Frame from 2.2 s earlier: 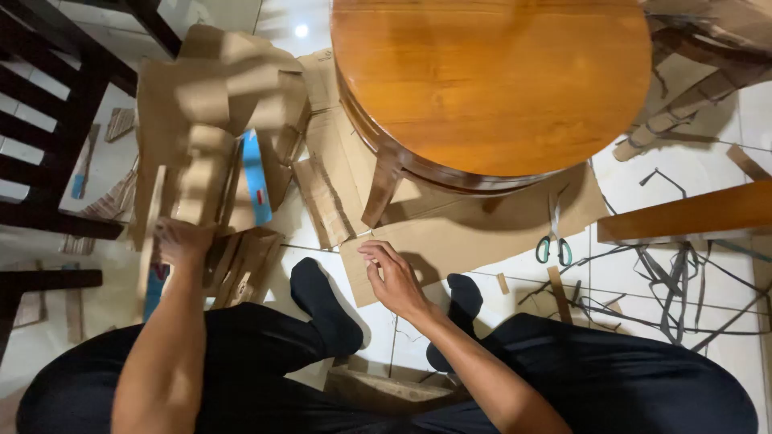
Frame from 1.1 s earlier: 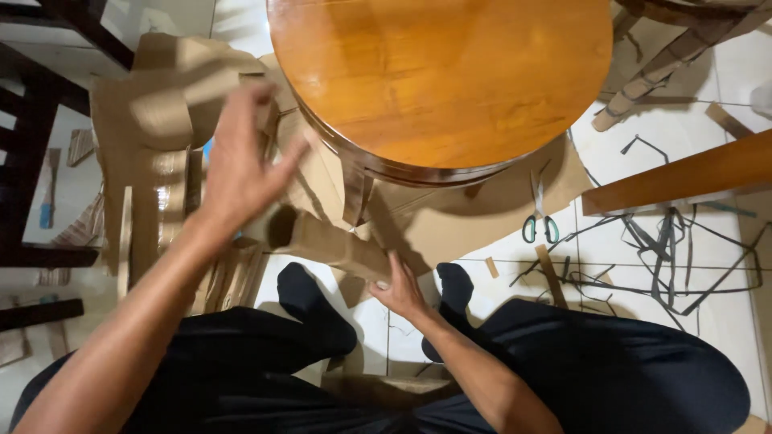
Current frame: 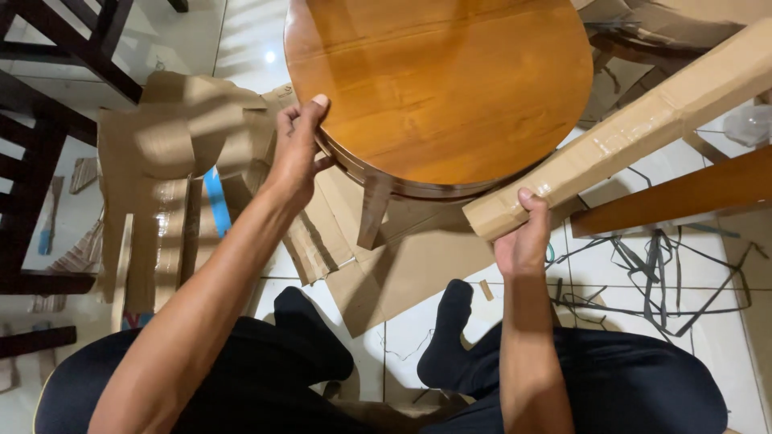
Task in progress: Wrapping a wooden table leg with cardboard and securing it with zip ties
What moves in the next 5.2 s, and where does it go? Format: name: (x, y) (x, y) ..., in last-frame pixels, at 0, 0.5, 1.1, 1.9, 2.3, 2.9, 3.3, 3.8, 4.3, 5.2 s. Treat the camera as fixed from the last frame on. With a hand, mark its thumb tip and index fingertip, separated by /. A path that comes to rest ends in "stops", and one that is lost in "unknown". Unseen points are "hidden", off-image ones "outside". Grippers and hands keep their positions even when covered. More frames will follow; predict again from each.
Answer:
folded brown cardboard sleeve: (621, 135) (618, 163) (363, 244) (372, 265) (380, 267) (378, 219) (374, 211) stops
left hand: (325, 97)/(310, 108) (322, 105)/(311, 110) (331, 227)/(348, 235) (372, 277)/(349, 224) (378, 284)/(349, 228) (385, 231)/(349, 186) (383, 220)/(349, 177) (375, 217)/(344, 179) (394, 220)/(369, 189) (392, 218)/(373, 186)
right hand: (525, 195)/(532, 178) (512, 212)/(527, 202) (348, 305)/(371, 262) (369, 297)/(385, 275) (374, 290)/(383, 273) (376, 251)/(391, 237) (385, 244)/(397, 224) (384, 289)/(399, 269) (370, 268)/(385, 238) (355, 246)/(372, 235)

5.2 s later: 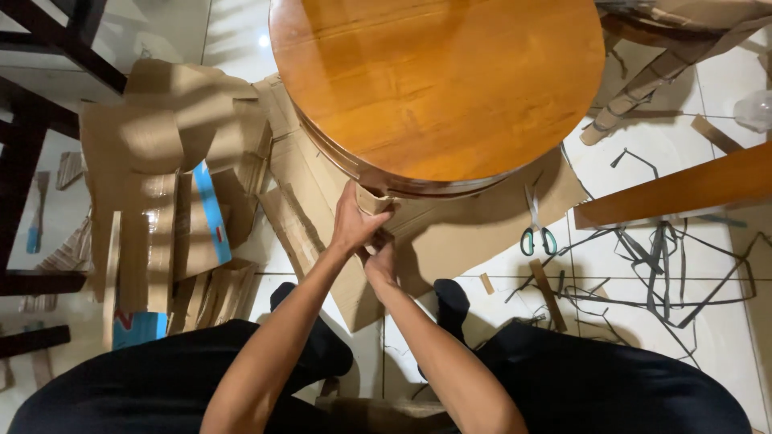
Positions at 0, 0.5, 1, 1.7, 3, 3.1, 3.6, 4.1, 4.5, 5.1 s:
folded brown cardboard sleeve: (374, 207) (376, 211) (374, 214) (380, 204) (375, 201) (373, 199) (375, 210) (380, 216) (398, 218) (389, 228)
left hand: (393, 216)/(371, 183) (395, 217)/(368, 186) (355, 208)/(334, 191) (402, 202)/(373, 181) (385, 212)/(376, 188) (382, 213)/(375, 198) (393, 221)/(377, 200) (400, 219)/(382, 201) (409, 229)/(394, 212) (362, 189)/(380, 172)
right hand: (354, 243)/(371, 232) (370, 228)/(376, 220) (367, 235)/(381, 221) (373, 211)/(380, 207) (366, 209)/(382, 182) (368, 209)/(378, 186) (368, 199)/(379, 179) (358, 194)/(360, 195) (376, 211)/(401, 183) (381, 209)/(392, 187)

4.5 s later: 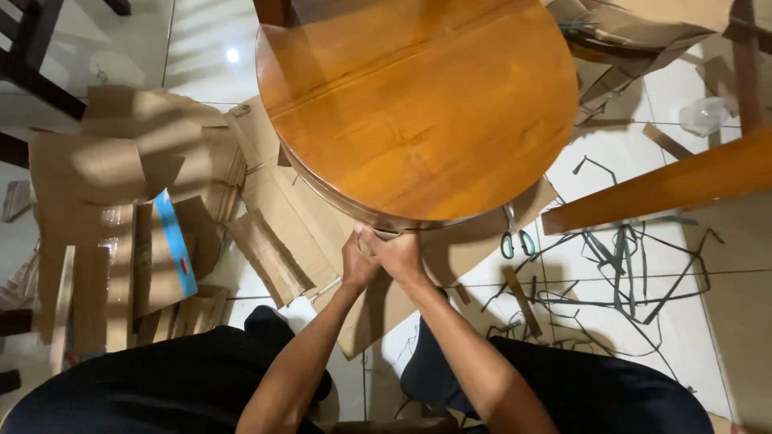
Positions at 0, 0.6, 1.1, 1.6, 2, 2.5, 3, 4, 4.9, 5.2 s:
folded brown cardboard sleeve: (378, 241) (370, 246) (364, 250) (364, 252) (369, 254) (371, 238) (376, 232) (377, 237) (355, 241) (356, 239)
left hand: (388, 252)/(372, 234) (343, 217)/(360, 198) (340, 190)/(358, 198) (339, 189)/(350, 194) (324, 201)/(339, 212) (381, 236)/(366, 229) (372, 235)/(369, 220) (376, 244)/(374, 233) (374, 245)/(369, 237) (378, 249)/(371, 250)
right hand: (356, 235)/(379, 206) (362, 234)/(372, 212) (357, 235)/(374, 203) (353, 238)/(364, 213) (353, 234)/(368, 206) (353, 233)/(372, 211) (353, 237)/(380, 211) (357, 239)/(379, 212) (341, 240)/(361, 210) (354, 239)/(360, 219)

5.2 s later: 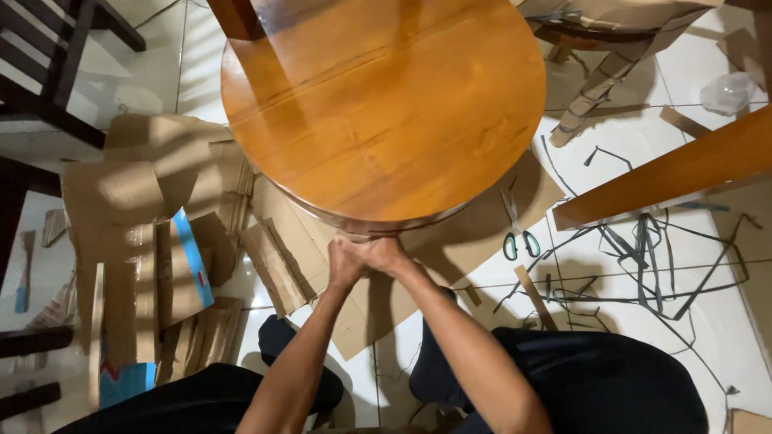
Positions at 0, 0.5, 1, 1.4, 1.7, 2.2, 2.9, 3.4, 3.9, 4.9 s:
folded brown cardboard sleeve: (356, 244) (354, 245) (364, 235) (362, 232) (362, 237) (369, 235) (352, 248) (348, 230) stops
black plastic tie strip: hidden hidden hidden hidden hidden hidden hidden hidden (567, 393) (665, 372)
left hand: (374, 253)/(367, 254) (362, 270)/(339, 221) (380, 232)/(355, 209) (380, 238)/(363, 214) (381, 242)/(371, 221) (392, 247)/(380, 220) (374, 246)/(348, 210) (412, 318)/(405, 291) (414, 304)/(417, 296) (437, 298)/(442, 285)
right hand: (348, 245)/(353, 225) (339, 239)/(347, 222) (352, 255)/(370, 233) (350, 259)/(367, 232) (349, 255)/(369, 228) (347, 264)/(371, 235) (369, 270)/(397, 249) outside (551, 396)/(553, 395) (700, 371)/(700, 368)

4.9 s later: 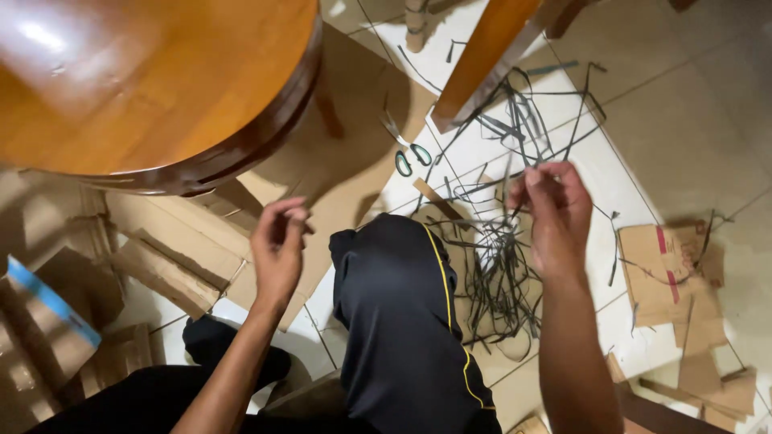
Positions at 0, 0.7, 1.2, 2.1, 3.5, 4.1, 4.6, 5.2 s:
folded brown cardboard sleeve: (229, 205) (229, 205) (229, 205) (229, 205) (229, 205) (229, 205) (229, 205) (250, 222)
black plastic tie strip: (509, 187) (437, 131) (515, 169) hidden hidden hidden hidden hidden
black plastic tie strip: hidden hidden hidden (510, 257) (483, 153) (271, 190) (272, 254) (268, 209)
left hand: (301, 213)/(302, 199) (447, 152)/(458, 145) (370, 216)/(370, 205) (345, 249)/(352, 232) (437, 204)/(441, 196) (227, 224)/(242, 240) (259, 265)/(259, 254) (238, 219)/(206, 194)
right hand: (530, 172)/(533, 170) (457, 165)/(443, 151) (554, 134)/(543, 139) (499, 267)/(495, 265) (593, 149)/(590, 137) (316, 159)/(300, 156) (282, 248)/(280, 250) (263, 225)/(274, 201)

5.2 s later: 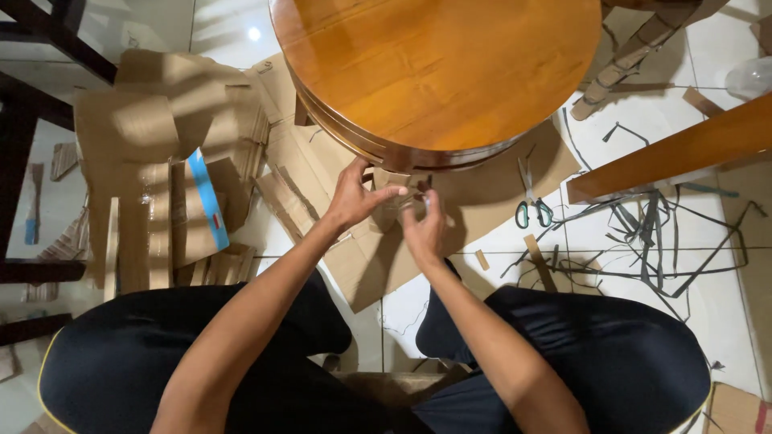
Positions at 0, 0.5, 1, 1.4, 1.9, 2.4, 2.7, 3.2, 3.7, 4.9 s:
left hand: (400, 194)/(383, 158) (405, 190)/(382, 156) (397, 186)/(382, 160) (359, 201)/(352, 168) (387, 204)/(370, 197) (397, 214)/(379, 190) (397, 222)/(376, 190) (404, 188)/(383, 178) (386, 198)/(372, 164) (376, 172)/(383, 158)
right hand: (406, 207)/(425, 191) (390, 191)/(399, 179) (382, 187)/(385, 182) (365, 190)/(384, 175) (369, 197)/(389, 176) (369, 179)/(396, 158) (372, 182)/(401, 157) (370, 177)/(404, 161) (377, 180)/(396, 156) (391, 201)/(419, 181)

